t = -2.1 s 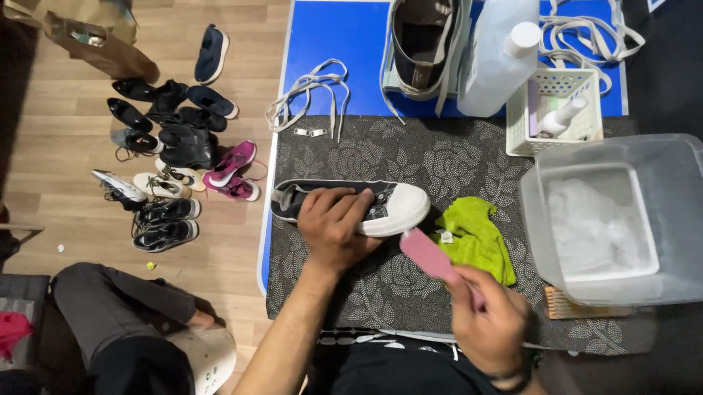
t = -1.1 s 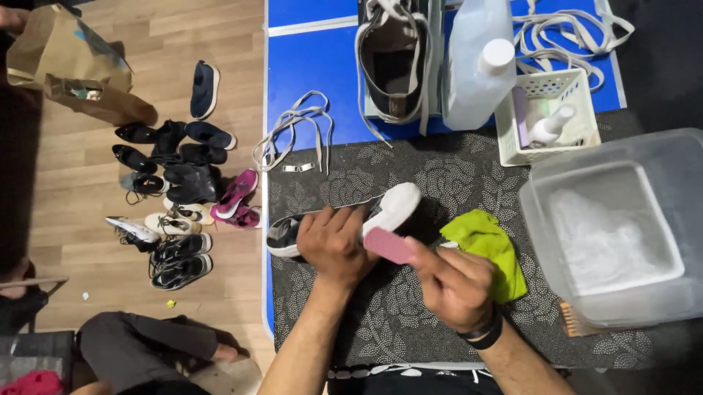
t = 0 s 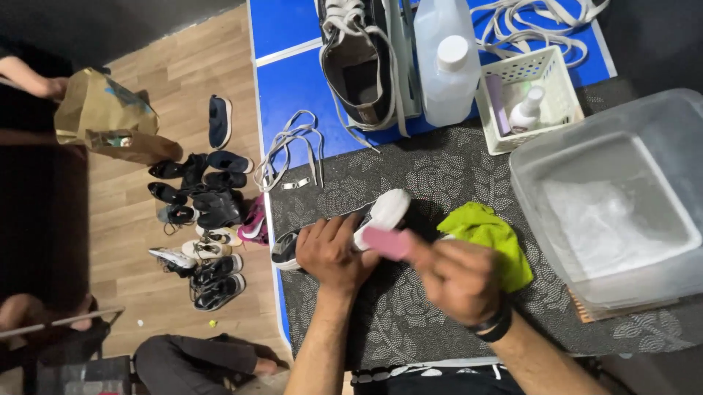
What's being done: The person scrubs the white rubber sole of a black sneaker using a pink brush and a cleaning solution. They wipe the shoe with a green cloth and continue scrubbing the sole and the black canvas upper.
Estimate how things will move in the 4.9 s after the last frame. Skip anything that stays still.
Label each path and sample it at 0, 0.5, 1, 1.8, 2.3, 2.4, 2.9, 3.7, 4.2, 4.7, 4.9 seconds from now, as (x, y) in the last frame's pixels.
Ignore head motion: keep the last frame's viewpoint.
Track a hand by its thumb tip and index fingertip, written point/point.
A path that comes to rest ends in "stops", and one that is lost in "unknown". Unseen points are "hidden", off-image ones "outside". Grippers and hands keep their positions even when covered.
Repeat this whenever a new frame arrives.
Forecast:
pink scrub brush: (406, 248) (427, 227) (406, 252) (427, 221) (407, 243) (425, 223) (398, 259) (429, 224) (393, 264) (428, 222) (397, 254)
left hand: (389, 231)/(360, 221) (392, 235)/(361, 223) (386, 235)/(357, 223) (390, 232)/(359, 220) (382, 244)/(359, 216) (389, 245)/(357, 218) (377, 233)/(359, 220) (393, 240)/(363, 220) (377, 234)/(360, 220) (388, 240)/(360, 217) (366, 223)/(356, 218)
right hand: (422, 247)/(407, 243) (437, 231)/(429, 226) (421, 248)/(403, 242) (435, 227)/(425, 222) (418, 247)/(419, 249) (433, 236)/(424, 218) (415, 258)/(400, 241) (435, 234)/(430, 232) (414, 261)/(436, 286) (434, 234)/(426, 220) (410, 254)/(398, 240)

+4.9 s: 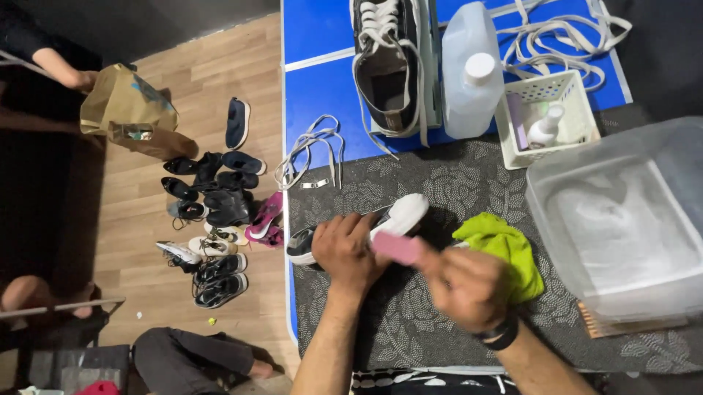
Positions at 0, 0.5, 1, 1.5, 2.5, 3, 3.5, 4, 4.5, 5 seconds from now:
black sneaker with white sole: (358, 233) (359, 235) (360, 232) (360, 233) (357, 235) (350, 236) (339, 238) stops
pink scrub brush: (415, 255) (442, 234) (430, 244) (431, 241) (441, 230) (464, 223) (448, 232) (439, 235) (424, 234) (426, 242)
left hand: (386, 223)/(376, 218) (407, 240)/(380, 220) (408, 237)/(377, 219) (408, 239)/(363, 195) (408, 234)/(382, 212) (400, 238)/(369, 226) (389, 235)/(363, 229) (386, 236)/(359, 233) (375, 244)/(357, 239) (378, 251)/(360, 236)
right hand: (428, 255)/(417, 240) (447, 242)/(454, 241) (443, 246)/(438, 247) (439, 246)/(436, 229) (447, 237)/(448, 221) (469, 227)/(472, 213) (454, 239)/(456, 223) (446, 239)/(438, 225) (428, 245)/(430, 240) (430, 249)/(434, 254)

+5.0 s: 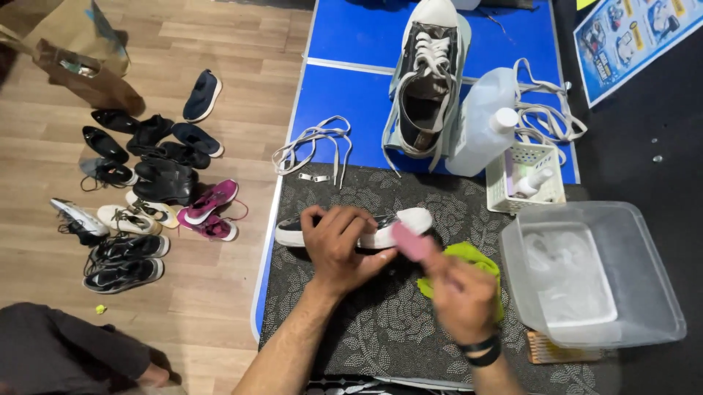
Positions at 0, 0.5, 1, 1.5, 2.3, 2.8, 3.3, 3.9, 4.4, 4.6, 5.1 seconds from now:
pink scrub brush: (425, 253) (445, 249) (427, 264) (446, 246) (428, 254) (444, 248) (418, 256) (443, 240) (416, 253) (430, 246) (430, 247)
left hand: (396, 249)/(371, 234) (404, 259)/(371, 246) (405, 255)/(370, 245) (402, 254)/(372, 240) (402, 242)/(378, 228) (392, 239)/(379, 225) stops
right hand: (429, 260)/(428, 267) (444, 261)/(447, 254) (434, 272)/(433, 252) (448, 258)/(453, 255) (435, 260)/(439, 242) (438, 258)/(442, 270) (422, 262)/(423, 269) (438, 253)/(438, 237) (418, 261)/(411, 249) (426, 257)/(436, 282) (434, 258)/(441, 272)

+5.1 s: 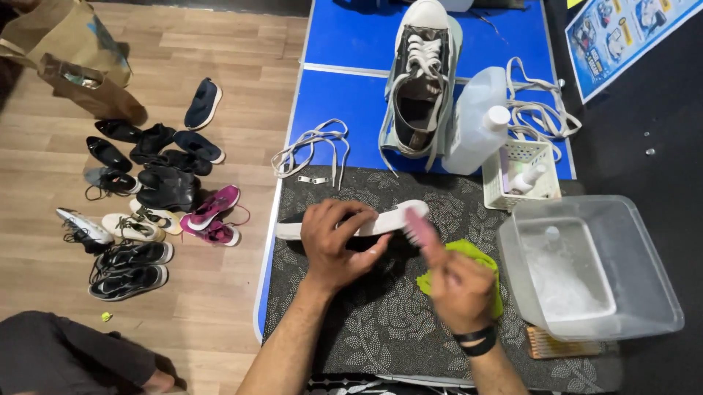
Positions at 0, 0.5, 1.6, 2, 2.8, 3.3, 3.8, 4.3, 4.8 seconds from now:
black sneaker with white sole: (353, 228) (352, 229) (350, 231) (353, 230) (367, 227) (369, 227) (366, 224) stops
pink scrub brush: (429, 244) (411, 254) (452, 227) (437, 222) (450, 209) (427, 222) (413, 226) (411, 226) (417, 224)
right hand: (433, 254)/(441, 268) (430, 267)/(438, 293) (449, 224)/(448, 221) (437, 195)/(442, 210) (454, 185)/(455, 193) (437, 193)/(438, 201) (430, 189)/(431, 198) (427, 183)/(427, 192) (428, 184)/(428, 188)

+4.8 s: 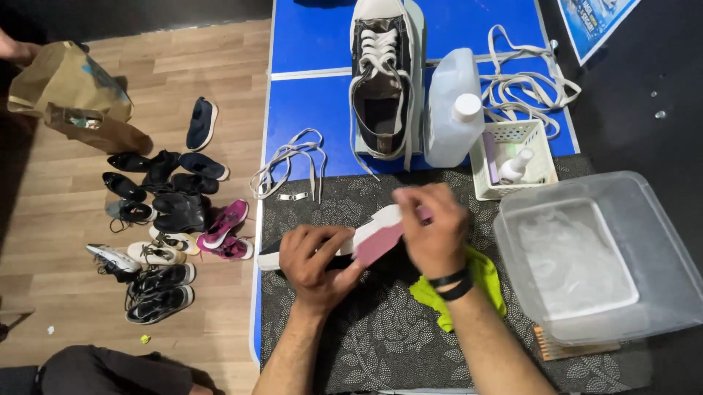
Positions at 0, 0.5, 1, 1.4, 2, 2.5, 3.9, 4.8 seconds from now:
pink scrub brush: (394, 235) (417, 222) (427, 213) (425, 217) (415, 228) (413, 232) (401, 234) (387, 247)
left hand: (369, 249)/(354, 233) (369, 248)/(355, 235) (370, 248)/(355, 236) (372, 248)/(356, 235) (373, 251)/(355, 235) (371, 253)/(356, 237) (375, 252)/(354, 238) (380, 265)/(357, 246)
right hand: (400, 191)/(401, 195) (423, 187)/(423, 189) (431, 187)/(432, 184) (432, 185)/(433, 181) (427, 192)/(426, 188) (427, 193)/(424, 191) (422, 194)/(419, 192) (410, 205)/(403, 203)

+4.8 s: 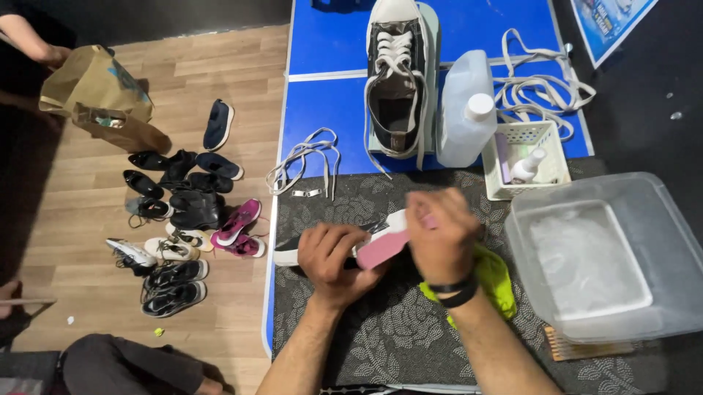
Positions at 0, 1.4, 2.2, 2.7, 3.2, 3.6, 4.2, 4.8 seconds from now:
pink scrub brush: (398, 240) (397, 242) (397, 245) (393, 244) (395, 243) (398, 243) (400, 244) (442, 213)
right hand: (420, 199)/(413, 196) (417, 198)/(409, 198) (420, 200)/(414, 199) (411, 201)/(404, 200) (416, 198)/(410, 199) (416, 198)/(411, 198) (414, 202)/(412, 200) (454, 186)/(453, 182)

